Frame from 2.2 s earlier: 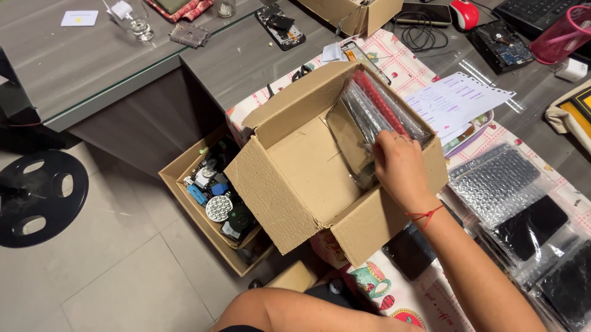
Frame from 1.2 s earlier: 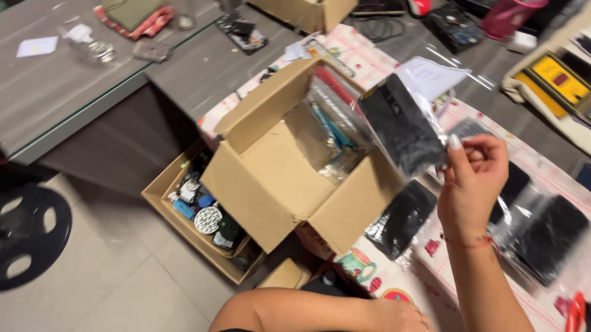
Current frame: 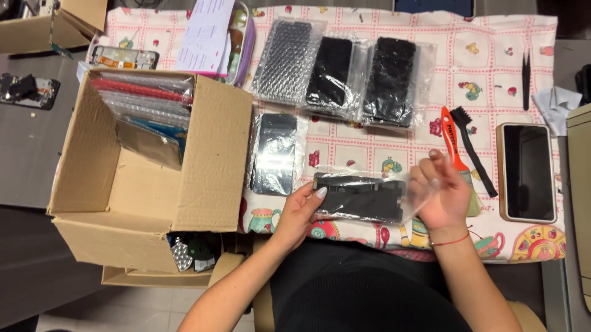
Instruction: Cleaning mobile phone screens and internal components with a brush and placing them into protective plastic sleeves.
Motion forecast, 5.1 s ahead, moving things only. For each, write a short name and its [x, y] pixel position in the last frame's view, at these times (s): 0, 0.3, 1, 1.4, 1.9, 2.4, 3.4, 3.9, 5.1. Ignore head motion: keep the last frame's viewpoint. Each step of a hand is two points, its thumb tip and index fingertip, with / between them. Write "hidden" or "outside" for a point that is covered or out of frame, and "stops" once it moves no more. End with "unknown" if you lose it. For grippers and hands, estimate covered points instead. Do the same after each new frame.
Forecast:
black phone screen: [360, 197] [359, 202] [349, 200] [362, 204] [391, 212] [390, 228] [345, 206] [311, 186] [389, 207]
clear plastic sleeve: [371, 196] [377, 203] [355, 183] [361, 210] [384, 212] [406, 233] [401, 203] [385, 183] [380, 165]
left hand: [325, 190]/[332, 179] [321, 193]/[328, 181] [341, 249]/[355, 237] [351, 244]/[339, 213] [317, 210]/[321, 207] [325, 213]/[322, 211] [317, 205]/[315, 179] [283, 181]/[281, 180] [325, 199]/[314, 175]
right hand: [446, 158]/[434, 154] [479, 157]/[447, 159] [369, 255]/[360, 217] [410, 211]/[404, 210] [452, 185]/[436, 193] [458, 210]/[443, 230] [457, 178]/[449, 190] [417, 182]/[418, 188] [431, 191]/[440, 195]

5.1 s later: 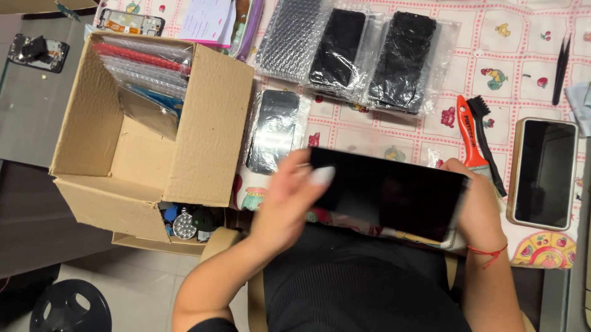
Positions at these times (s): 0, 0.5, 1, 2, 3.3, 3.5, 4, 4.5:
black phone screen: [386, 194] [426, 176] [449, 203] [370, 149] [361, 176] [357, 180] [354, 167] [359, 164]
clear plastic sleeve: [388, 150] [399, 133] [395, 150] [391, 179] [384, 157] stops
left hand: [319, 178]/[312, 153] [378, 162]/[381, 154] [409, 177]/[410, 173] [342, 144]/[338, 131] [326, 166]/[327, 150] [327, 166]/[331, 153] [328, 159]/[328, 150] [344, 177]/[336, 147]
right hand: [439, 183]/[448, 189] [430, 191]/[436, 183] [409, 205]/[406, 192] [426, 202]/[384, 184] [408, 158]/[380, 151] [403, 156]/[368, 154] [426, 164]/[415, 143] [442, 165]/[446, 152]

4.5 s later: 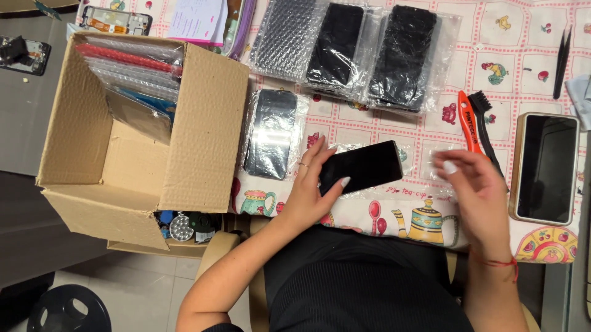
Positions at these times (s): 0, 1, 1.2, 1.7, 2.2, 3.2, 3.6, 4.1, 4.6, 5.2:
black phone screen: [360, 168] [371, 186] [375, 175] [375, 174] [371, 173] [376, 170] [375, 169] [374, 169] [377, 172] [378, 172]
orange-handled paintbrush: [474, 146] [511, 144] [528, 149] [444, 167] [433, 162] [398, 193] [402, 186] [396, 198] [427, 182] [417, 171]
left hand: [345, 182]/[336, 151] [340, 224]/[358, 215] [349, 220]/[367, 209] [352, 224]/[364, 213] [353, 222]/[365, 211] [349, 222]/[364, 213] [352, 222]/[364, 210] [353, 223]/[363, 211] [357, 223]/[368, 212] [358, 223]/[370, 211]
right hand: [445, 167]/[448, 153] [495, 157]/[513, 160] [525, 140]/[534, 147] [399, 153]/[418, 152] [396, 154]/[405, 155] [372, 175]/[375, 176] [367, 178]/[372, 180] [365, 186]/[370, 188] [386, 177]/[396, 177] [388, 164]/[390, 164]

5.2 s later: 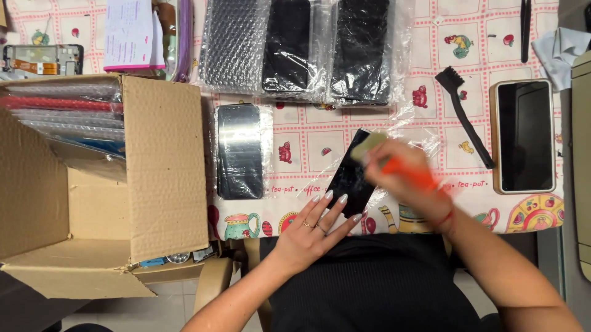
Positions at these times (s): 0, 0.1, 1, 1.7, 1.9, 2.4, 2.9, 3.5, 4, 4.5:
orange-handled paintbrush: [397, 168] [383, 197] [387, 171] [388, 197] [421, 152] [404, 179] [395, 217] [428, 159] [432, 196] [410, 196]
right hand: [367, 163]/[368, 163] [353, 183]/[359, 185] [351, 174]/[361, 173] [354, 191]/[362, 189] [380, 156]/[388, 157] [373, 178]/[380, 180] [364, 201]/[373, 204] [393, 161]/[400, 166] [378, 201]/[385, 198] [371, 189]/[376, 180]

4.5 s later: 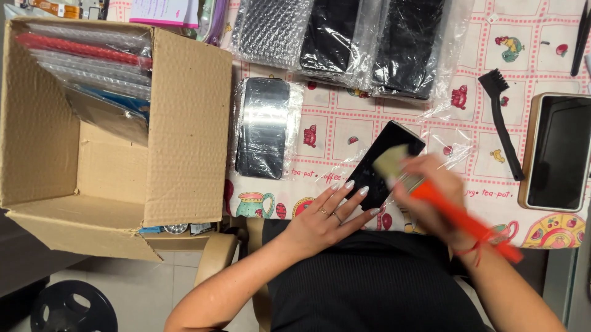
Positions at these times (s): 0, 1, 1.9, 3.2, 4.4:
orange-handled paintbrush: [436, 199] [440, 212] [460, 182] [410, 236] [408, 202]
right hand: [395, 186]/[402, 177] [407, 192]/[417, 192] [432, 168]/[437, 165] [369, 214]/[365, 210] [372, 187]/[365, 161]

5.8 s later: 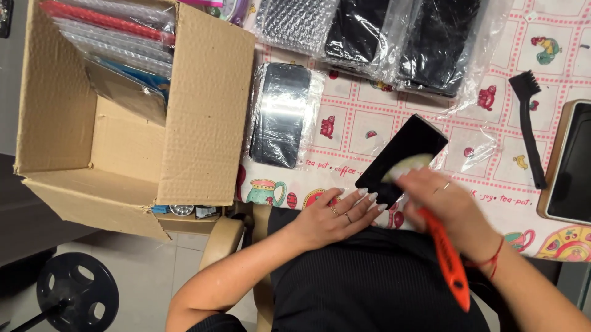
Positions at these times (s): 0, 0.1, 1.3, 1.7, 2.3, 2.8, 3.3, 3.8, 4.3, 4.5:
black phone screen: [402, 160] [404, 158] [402, 159] [402, 163] [410, 172] [413, 196] [403, 186] [393, 174] [415, 163] [415, 166]
clear plastic sleeve: [423, 159] [423, 159] [423, 159] [423, 159] [423, 159] [415, 194] [401, 184] [391, 175] [407, 164] [408, 165]
orange-handled paintbrush: [432, 226] [435, 219] [416, 247] [486, 239] [522, 186] [473, 164] [418, 122] [351, 128] [550, 156] [552, 161]
left hand: [372, 215]/[379, 207] [373, 215]/[380, 207] [371, 216]/[379, 208] [372, 217]/[379, 209] [375, 240]/[371, 209] [371, 237]/[383, 236] [375, 235]/[404, 238] [431, 236]/[443, 212] [407, 206]/[414, 165] [384, 207]/[381, 159]
right hand: [406, 198]/[397, 178] [410, 201]/[397, 178] [392, 213]/[381, 197] [438, 211]/[430, 189] [487, 188]/[479, 157] [445, 171]/[430, 144] [405, 133]/[381, 136] [346, 140]/[333, 142] [567, 130]/[515, 122] [562, 143]/[529, 145]

